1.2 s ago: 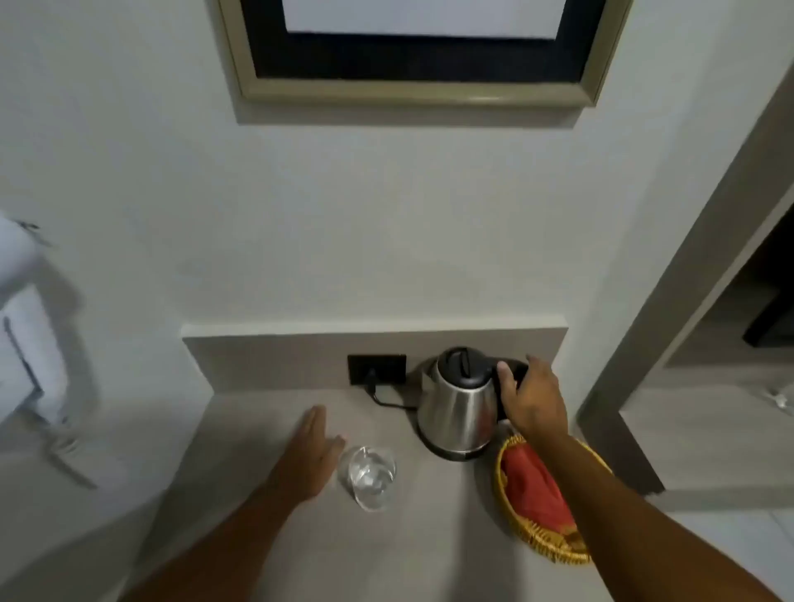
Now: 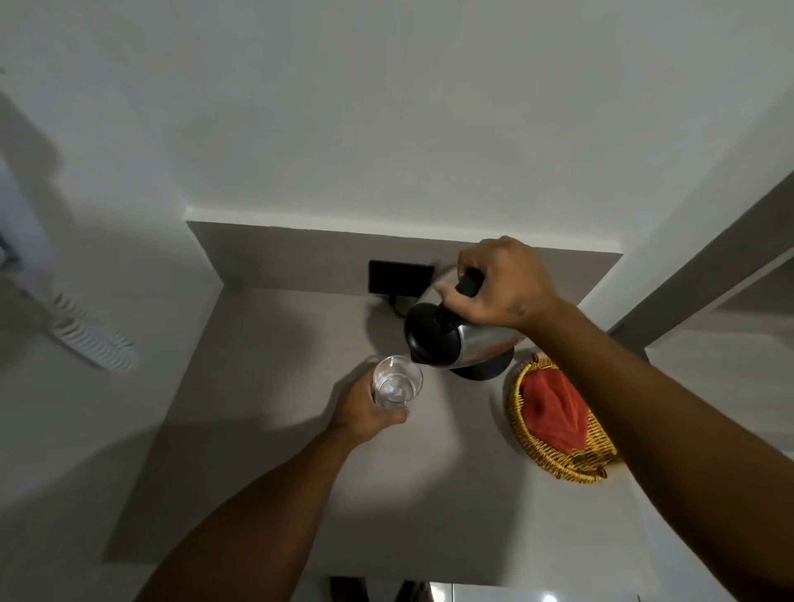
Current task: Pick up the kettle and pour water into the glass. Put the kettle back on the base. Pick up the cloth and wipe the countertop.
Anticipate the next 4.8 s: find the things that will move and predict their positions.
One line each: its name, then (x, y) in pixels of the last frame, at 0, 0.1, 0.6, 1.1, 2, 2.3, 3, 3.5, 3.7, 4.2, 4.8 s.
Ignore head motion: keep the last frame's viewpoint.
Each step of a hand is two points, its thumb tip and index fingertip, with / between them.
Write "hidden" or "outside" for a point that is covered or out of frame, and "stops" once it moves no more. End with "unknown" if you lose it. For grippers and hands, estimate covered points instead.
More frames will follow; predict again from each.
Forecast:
stainless steel electric kettle: (462, 325) (455, 323) (455, 305) (455, 291) (447, 307) (480, 325) (490, 324) stops
clear drinking glass: (396, 384) (396, 383) (396, 383) (396, 382) (396, 383) (396, 384) (394, 385) (395, 385) (395, 385) (395, 385) (364, 354)
red cloth: (553, 408) (553, 408) (553, 408) (553, 408) (553, 408) (553, 408) (553, 408) (553, 408) (551, 393) (469, 392) (365, 405)
left hand: (402, 421)/(397, 372) (403, 420)/(398, 373) (405, 419)/(395, 377) (408, 418)/(394, 376) (410, 418)/(396, 374) (407, 419)/(393, 370) (402, 420)/(395, 369) (392, 426)/(385, 360) (395, 419)/(370, 357) (403, 422)/(380, 355) (385, 380)/(360, 335)
right hand: (440, 283)/(473, 286) (427, 294)/(460, 294) (398, 305)/(434, 296) (389, 307)/(424, 293) (415, 296)/(449, 294) (515, 267)/(524, 285) (558, 283)/(555, 303) (541, 376)/(559, 374) (527, 403)/(552, 381) (451, 409)/(469, 380) (347, 427)/(352, 399)

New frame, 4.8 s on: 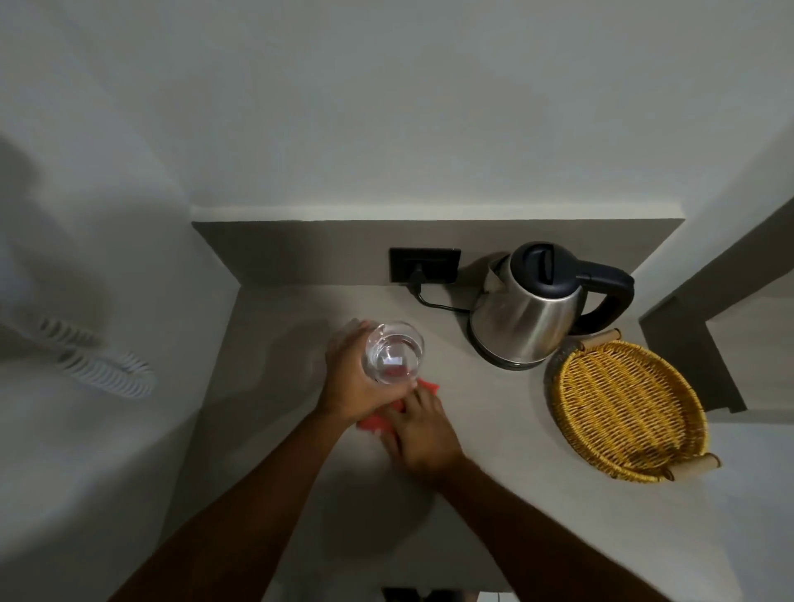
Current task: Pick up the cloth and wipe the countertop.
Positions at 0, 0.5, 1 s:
clear drinking glass: (392, 354) (373, 362) (412, 383)
red cloth: (397, 407) (422, 458) (473, 382)
left hand: (417, 382)/(386, 332) (397, 390)/(371, 342) (434, 413)/(409, 360)
right hand: (380, 430)/(382, 399) (414, 497)/(412, 462) (463, 400)/(474, 371)

